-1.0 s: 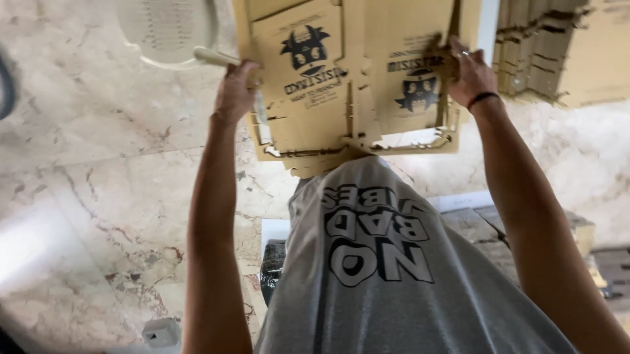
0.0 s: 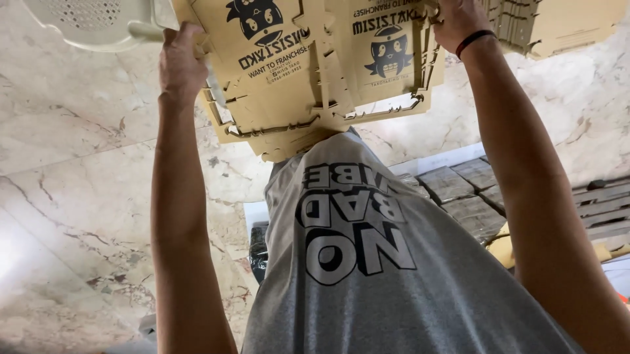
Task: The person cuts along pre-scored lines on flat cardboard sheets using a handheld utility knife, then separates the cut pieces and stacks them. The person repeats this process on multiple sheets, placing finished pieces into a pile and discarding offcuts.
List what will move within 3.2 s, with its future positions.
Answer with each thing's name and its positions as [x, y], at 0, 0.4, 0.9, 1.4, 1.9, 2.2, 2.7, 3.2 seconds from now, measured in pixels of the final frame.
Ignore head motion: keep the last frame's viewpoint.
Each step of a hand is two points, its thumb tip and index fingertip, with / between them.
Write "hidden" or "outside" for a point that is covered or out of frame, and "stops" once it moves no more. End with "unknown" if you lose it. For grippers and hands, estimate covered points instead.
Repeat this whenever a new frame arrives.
die-cut cardboard offcut frame: [320, 34] [321, 36] [318, 39] [312, 34] [314, 38] [316, 40] [322, 54] [327, 58]
left hand: [201, 55]/[202, 30] [197, 57]/[201, 32] [192, 58]/[201, 26] [199, 61]/[198, 27] [203, 56]/[202, 30] [200, 64]/[181, 11] [280, 136]/[278, 131] [280, 132]/[279, 128]
right hand: [437, 26]/outside [439, 34]/outside [478, 14]/[482, 26] [411, 41]/outside [417, 93]/[439, 84] [415, 85]/[429, 82] [370, 120]/[373, 117] [376, 121]/[376, 117]

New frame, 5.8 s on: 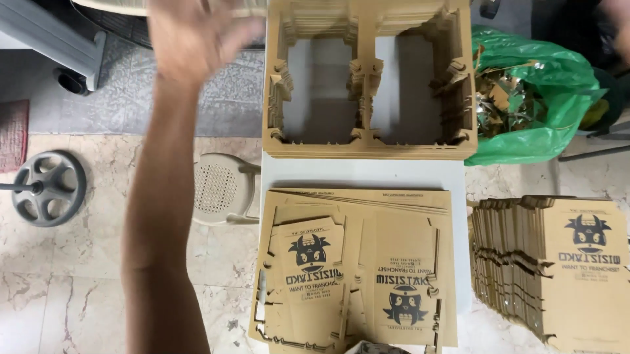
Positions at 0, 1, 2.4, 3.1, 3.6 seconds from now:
die-cut cardboard offcut frame: [367, 71] [367, 71] [370, 93] [370, 95] [369, 99]
left hand: [256, 27]/outside [293, 143]/[298, 132] [320, 149]/[323, 146] [318, 145]/[318, 148] [317, 147]/[323, 144]
right hand: [563, 54]/[582, 43] [448, 149]/[448, 140] [428, 154]/[430, 151] stops

